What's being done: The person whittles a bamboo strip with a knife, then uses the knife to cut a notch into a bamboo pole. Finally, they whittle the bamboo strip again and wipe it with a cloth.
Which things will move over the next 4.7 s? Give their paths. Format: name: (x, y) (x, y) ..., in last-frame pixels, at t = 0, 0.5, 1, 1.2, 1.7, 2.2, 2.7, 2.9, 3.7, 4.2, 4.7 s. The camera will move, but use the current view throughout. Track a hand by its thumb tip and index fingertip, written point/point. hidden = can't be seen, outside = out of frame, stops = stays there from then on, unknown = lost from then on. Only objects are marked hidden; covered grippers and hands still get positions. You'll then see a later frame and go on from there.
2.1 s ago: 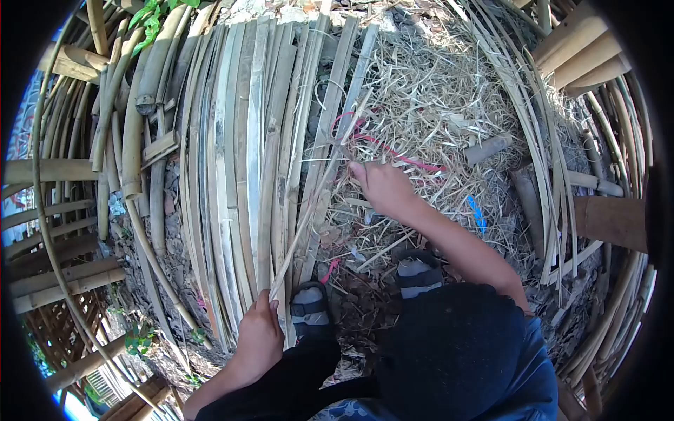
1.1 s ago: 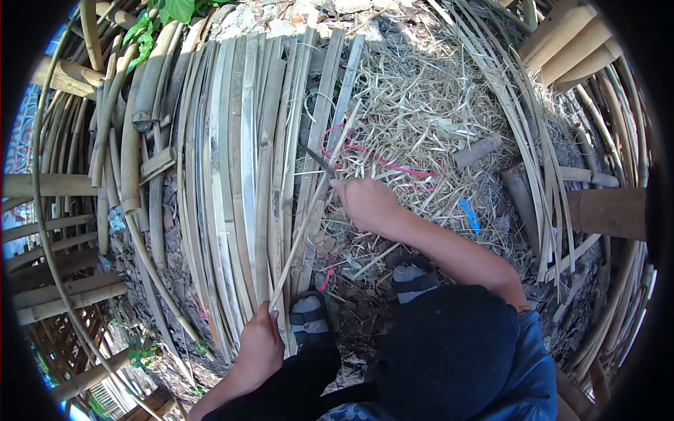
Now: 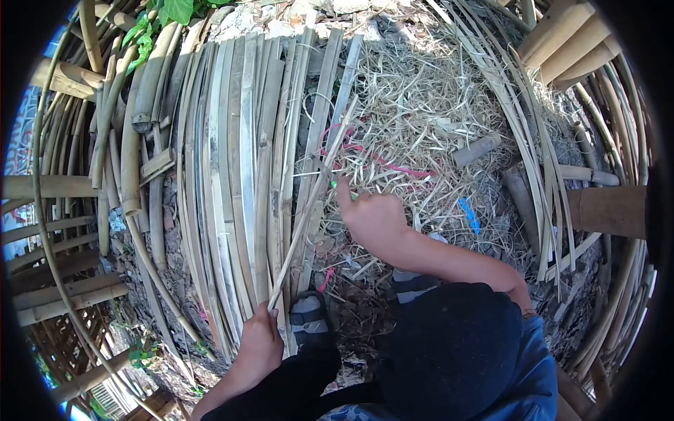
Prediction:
long pale bamboo strip: (309, 208) (310, 209) (311, 212) (314, 213) (319, 215) (336, 211) (353, 260) (332, 247) (343, 227) (348, 239) (301, 225)
knife with green handle: (331, 180) (332, 183) (340, 173) (337, 187) (344, 174) (382, 167) (437, 211) (428, 181) (402, 149) (402, 167) (511, 124)
left hand: (274, 313)/(274, 312) (274, 314)/(273, 316) (274, 315)/(273, 316) (275, 315)/(274, 316) (281, 314)/(277, 315) (270, 342)/(268, 339) (273, 389)/(281, 395) (270, 370)/(282, 384) (272, 357)/(270, 366) (277, 360)/(273, 372) (248, 354)/(252, 374)
right hand: (360, 210)/(347, 176) (356, 218)/(342, 184) (362, 207)/(352, 176) (364, 223)/(353, 191) (368, 205)/(357, 176) (384, 191)/(392, 182) (436, 268)/(429, 247) (452, 222)/(447, 211) (408, 164)/(425, 166) (409, 179)/(428, 167) (518, 125)/(516, 140)

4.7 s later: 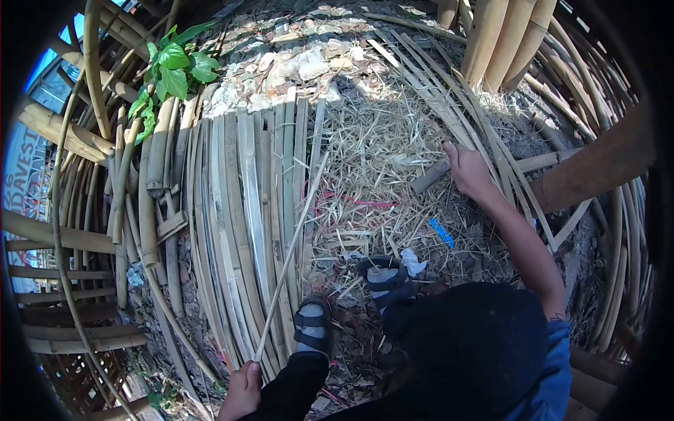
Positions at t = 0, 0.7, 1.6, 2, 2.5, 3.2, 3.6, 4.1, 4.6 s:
long pale bamboo strip: (289, 258) (327, 262) (336, 256) (299, 248) (306, 254) (319, 257) (326, 261) (299, 268) (326, 265)
knife with green handle: (443, 143) (360, 226) (414, 174) (330, 247) (315, 283) (306, 294) (309, 302) (332, 259) (301, 308)
left hand: (254, 360)/(258, 380) (279, 368)/(274, 377) (277, 367)/(275, 382) (267, 307)/(282, 335) (275, 283)/(306, 302) (292, 298)/(315, 310) (297, 309)/(315, 322) (276, 314)/(297, 326) (292, 312)/(314, 325)
right hand: (446, 142)/(454, 154) (367, 233)/(384, 220) (418, 185)/(426, 193) (335, 263)/(350, 257) (318, 302)/(328, 308) (311, 294)/(327, 317) (317, 303)/(330, 320) (342, 259)/(349, 284) (307, 309)/(321, 329)

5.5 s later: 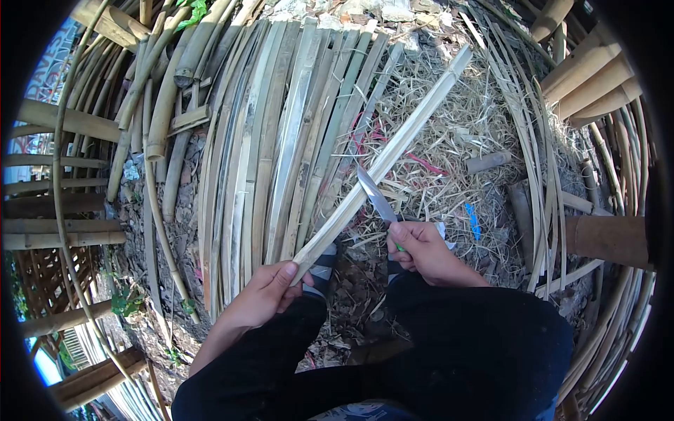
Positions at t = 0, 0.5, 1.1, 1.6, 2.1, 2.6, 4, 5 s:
long pale bamboo strip: (355, 200) (377, 213) (383, 217) (387, 220) (339, 204) (367, 209) (364, 205) (332, 241)
knife with green handle: (386, 214) (334, 254) (342, 258) (347, 260) (410, 212) (334, 259) (362, 232) (372, 209)
left hand: (293, 262)/(310, 285) (323, 259)/(330, 283) (323, 268)/(325, 292) (324, 270)/(324, 294) (282, 273)/(292, 298) (312, 266)/(316, 287) (295, 262)/(312, 287) (320, 231)/(335, 261)
right hand: (389, 224)/(393, 254) (342, 258)/(351, 284) (351, 263)/(362, 282) (358, 265)/(366, 280) (412, 222)/(414, 245) (341, 263)/(344, 284) (364, 237)/(371, 268) (375, 233)/(360, 195)

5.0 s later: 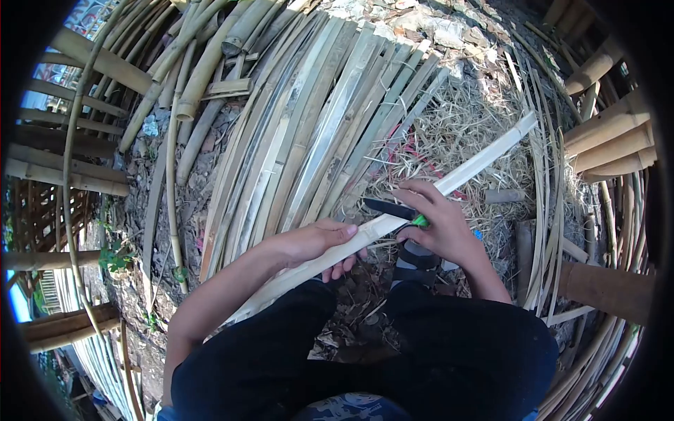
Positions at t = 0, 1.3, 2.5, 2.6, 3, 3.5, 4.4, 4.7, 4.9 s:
long pale bamboo strip: (363, 236) (373, 196) (366, 222) (364, 221) (381, 234) (374, 230) (364, 223) (352, 216) (327, 197)
knife with green handle: (406, 214) (379, 213) (349, 249) (349, 247) (352, 256) (350, 253) (356, 248) (355, 246) (372, 233)
left hand: (355, 223)/(361, 255) (336, 236)/(339, 246) (346, 248)/(340, 264) (343, 247)/(339, 262) (352, 252)/(342, 275) (353, 248)/(338, 275) (341, 234)/(337, 264) (333, 227)/(333, 254) (316, 230)/(307, 242)
right hand: (403, 236)/(400, 198) (382, 227)/(377, 241) (357, 250)/(367, 280) (358, 248)/(367, 277) (359, 257)/(372, 291) (355, 258)/(364, 286) (361, 265)/(359, 271) (360, 266)/(365, 265) (369, 255)/(371, 256)

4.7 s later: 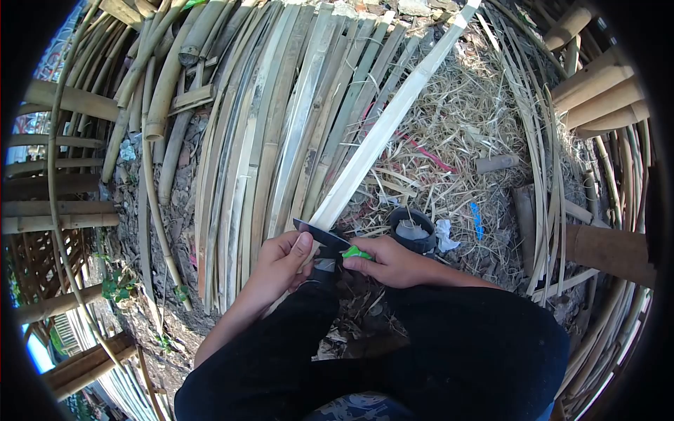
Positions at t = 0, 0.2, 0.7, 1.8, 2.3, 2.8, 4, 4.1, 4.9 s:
long pale bamboo strip: (324, 217) (297, 198) (295, 144) stops
knife with green handle: (338, 244) (354, 228) (350, 220) (337, 222) (320, 195) (334, 184) (345, 185) (349, 188) hidden
short thick bamboo piece: (496, 163) (496, 163) (496, 163) (503, 164) (515, 176) (381, 159) (391, 158) (389, 160) (377, 188)
left hand: (308, 230)/(315, 258) (294, 234)/(288, 247) (301, 230)/(293, 211) (334, 219)/(332, 218) (310, 193)/(309, 191) (332, 177)/(330, 175) (342, 180)/(341, 177) (346, 183)/(345, 181) (354, 186)/(354, 183)
right hand: (346, 265)/(353, 263) (353, 254)/(357, 252) (356, 245)/(350, 241) (491, 162)/(487, 178) (507, 177)/(496, 184) (398, 206)/(406, 179) (390, 208)/(403, 193) (390, 209)/(403, 194) (387, 222)/(407, 209)

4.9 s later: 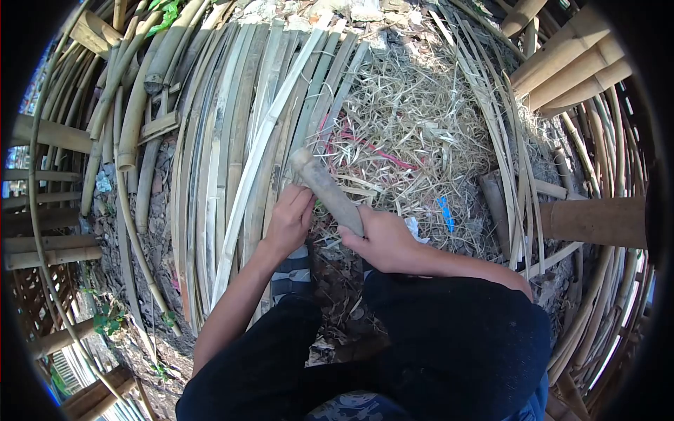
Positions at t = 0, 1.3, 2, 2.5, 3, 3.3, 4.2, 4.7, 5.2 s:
long pale bamboo strip: (252, 165) (252, 165) (252, 165) (252, 165) (252, 165) (252, 165) (252, 165) (244, 191) (245, 195)
knife with green handle: hidden hidden (315, 203) (314, 202) (313, 201) (312, 201) (315, 196) (341, 193) (335, 200)
short thick bamboo piece: (329, 194) (322, 195) (363, 154) (334, 167) (316, 198) (327, 187) (448, 108) stops
left hand: (313, 196)/(313, 192) (310, 195)/(310, 190) (310, 202)/(314, 196) (309, 201)/(310, 195) (312, 195)/(314, 191) (308, 199)/(309, 196) (294, 185)/(299, 203) (242, 218)/(228, 210) (239, 222)/(237, 223)
right hand: (345, 226)/(365, 210) (338, 219)/(353, 207) (353, 207)/(363, 199) (339, 219)/(356, 211) (335, 231)/(355, 220) (344, 203)/(361, 213) (334, 214)/(339, 195) (342, 218)/(342, 210) (341, 217)/(342, 224)

